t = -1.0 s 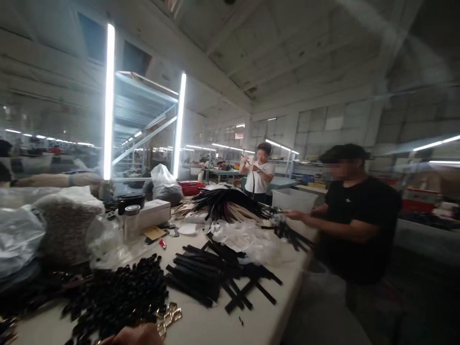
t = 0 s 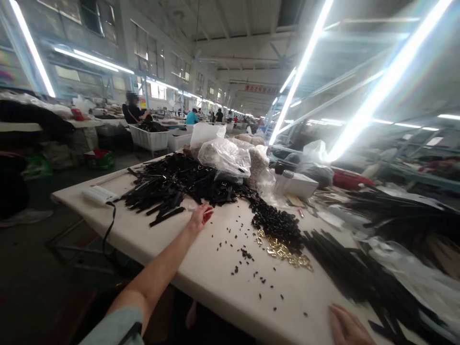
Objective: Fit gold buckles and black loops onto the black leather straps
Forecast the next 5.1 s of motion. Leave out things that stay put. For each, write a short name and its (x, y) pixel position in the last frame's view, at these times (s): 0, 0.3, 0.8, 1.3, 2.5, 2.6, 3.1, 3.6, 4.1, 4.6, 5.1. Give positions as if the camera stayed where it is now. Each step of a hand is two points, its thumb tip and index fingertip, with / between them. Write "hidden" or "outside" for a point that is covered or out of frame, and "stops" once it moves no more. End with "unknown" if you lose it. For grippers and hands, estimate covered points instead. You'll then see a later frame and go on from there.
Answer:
black leather strap: hidden hidden hidden hidden (314, 263) (316, 264) (316, 270) (294, 260) (292, 255) (293, 255) (295, 254)
left hand: (206, 204)/(207, 204) (258, 227)/(257, 224) (282, 253)/(280, 251) (276, 243)/(276, 242) (279, 243)/(277, 240) (279, 243)/(277, 240) (280, 239)/(276, 234) (279, 239)/(275, 233) (278, 240)/(273, 232) (284, 250)/(287, 249) (277, 240)/(276, 241)

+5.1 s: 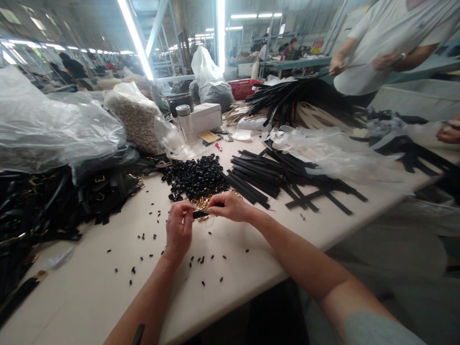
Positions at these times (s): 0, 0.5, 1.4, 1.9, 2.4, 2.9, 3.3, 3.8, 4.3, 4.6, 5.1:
black leather strap: (217, 207) (217, 206) (215, 214) (231, 198) (226, 201) (224, 207) (226, 207) (225, 209) (222, 197) stops
small black loop: hidden hidden hidden (173, 195) (192, 206) (198, 208) (202, 207) (202, 209) hidden hidden hidden
left hand: (190, 210)/(192, 210) (195, 208)/(197, 216) (197, 210)/(201, 217) (170, 202)/(176, 198) (190, 205)/(189, 207) (197, 206)/(195, 209) (201, 209)/(200, 207) (204, 211)/(202, 209) (173, 202)/(172, 201) (184, 210)/(183, 209) (187, 215)/(188, 214)
right hand: (207, 211)/(209, 213) (215, 199)/(217, 204) (203, 215)/(206, 215) (216, 196)/(217, 199) (210, 201)/(212, 203) (206, 208)/(207, 208) (205, 209)/(203, 206) (201, 213)/(202, 212) (213, 197)/(212, 200) (214, 194)/(212, 197) (211, 198)/(211, 200)

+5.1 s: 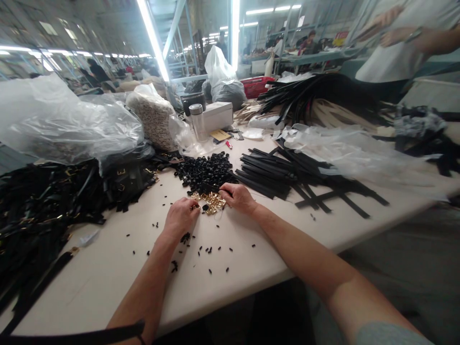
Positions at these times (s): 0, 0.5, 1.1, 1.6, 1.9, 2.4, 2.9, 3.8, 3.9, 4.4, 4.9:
black leather strap: (229, 195) (226, 195) (222, 198) (222, 195) (216, 199) (213, 202) (211, 202) (207, 201) stops
gold buckle: (197, 203) (197, 195) (207, 200) (200, 196) (199, 195) (201, 198) (212, 202) stops
left hand: (197, 208)/(198, 207) (195, 195)/(194, 196) (209, 201)/(207, 198) (201, 199)/(198, 194) (197, 197)/(195, 193) (198, 197)/(198, 194) (211, 202)/(209, 198) stops
right hand: (220, 193)/(220, 195) (216, 196)/(217, 197) (215, 202)/(213, 202) (216, 197)/(212, 196) (213, 202)/(209, 202) (213, 203)/(212, 207) (213, 205)/(212, 208) (214, 205)/(212, 212) (213, 205)/(211, 212) (212, 206)/(214, 214) (211, 206)/(213, 215)

